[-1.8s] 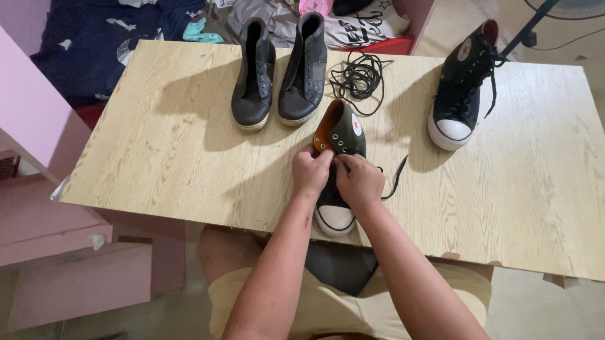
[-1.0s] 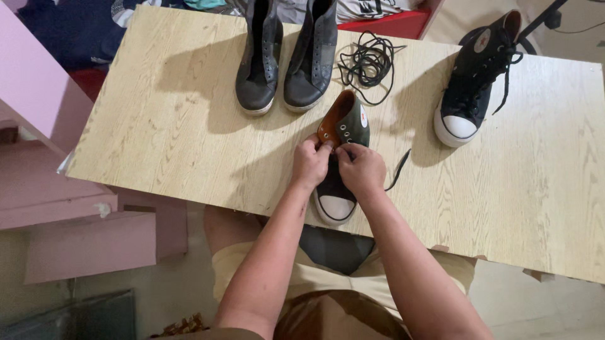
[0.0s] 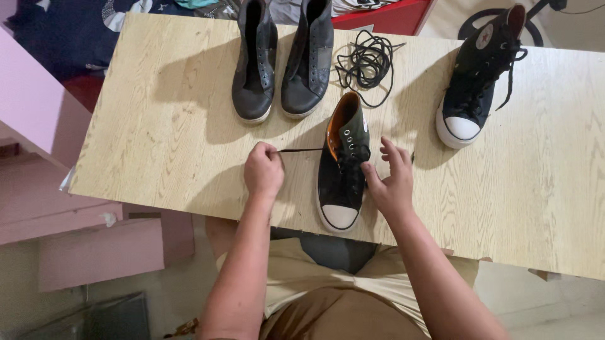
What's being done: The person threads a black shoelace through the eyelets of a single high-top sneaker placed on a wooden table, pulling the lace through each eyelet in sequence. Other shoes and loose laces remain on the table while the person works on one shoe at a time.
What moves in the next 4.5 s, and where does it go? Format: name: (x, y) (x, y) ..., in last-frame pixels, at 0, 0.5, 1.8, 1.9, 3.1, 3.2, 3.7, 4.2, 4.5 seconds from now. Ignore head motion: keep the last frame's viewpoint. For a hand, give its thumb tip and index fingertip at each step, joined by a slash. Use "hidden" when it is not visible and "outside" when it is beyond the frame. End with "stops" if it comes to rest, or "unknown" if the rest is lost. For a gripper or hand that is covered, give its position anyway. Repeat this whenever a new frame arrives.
black shoelace: (326, 151) (352, 166) (348, 152) (347, 156) (337, 171) (337, 170) (353, 174) (375, 183) (375, 182)
left hand: (275, 151)/(277, 150) (324, 153)/(326, 153) (300, 152)/(300, 150) (300, 162)/(295, 148) (294, 167)/(295, 155) (304, 170)/(310, 155) (326, 155)/(326, 155) (366, 154)/(365, 153) (363, 150)/(363, 150)
right hand: (365, 165)/(384, 139) (372, 166)/(371, 160) (396, 155)/(398, 156) (386, 157)/(391, 156) (372, 151)/(372, 142) (371, 152)/(375, 143) (370, 156)/(370, 148) stops

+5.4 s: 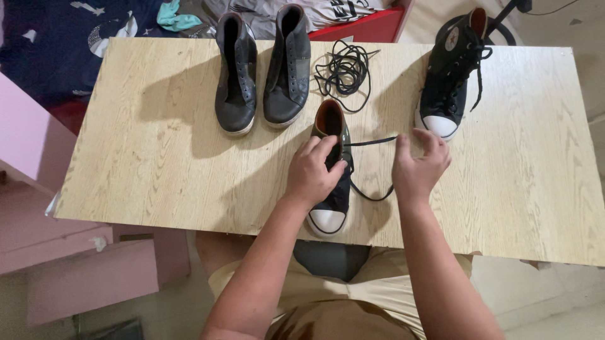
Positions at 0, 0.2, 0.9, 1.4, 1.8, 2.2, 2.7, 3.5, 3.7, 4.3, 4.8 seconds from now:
black shoelace: (359, 161) (354, 163) (354, 163) (359, 169) (353, 165) (355, 168) (355, 166) (344, 163) (344, 167) (344, 158) (339, 163)
left hand: (345, 163)/(336, 138) (340, 166)/(333, 139) (341, 172)/(331, 139) (332, 169)/(322, 145) (335, 169)/(324, 152) (353, 190)/(347, 176) (360, 195)/(354, 166) (306, 168)/(312, 160) (326, 169)/(322, 169) (333, 153)/(318, 149) (319, 148)/(322, 149)
right hand: (402, 139)/(413, 135) (357, 151)/(369, 131) (370, 155)/(399, 127) (374, 144)/(377, 146) (347, 171)/(357, 167) (355, 163)/(354, 175) (367, 143)/(355, 144) (364, 151)/(400, 119) (328, 173)/(327, 153) (350, 151)/(348, 154) (339, 155)/(340, 152)

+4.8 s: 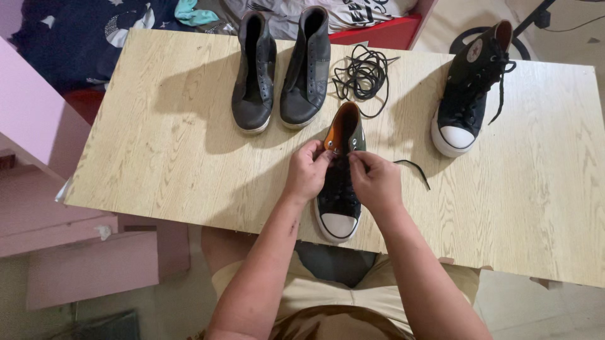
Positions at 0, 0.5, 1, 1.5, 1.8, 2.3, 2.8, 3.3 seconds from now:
left hand: (332, 150)/(335, 151) (328, 151)/(321, 138) (337, 156)/(337, 151) stops
right hand: (353, 157)/(353, 154) (354, 157)/(354, 160) (348, 157)/(351, 160) (343, 161)/(345, 158) stops

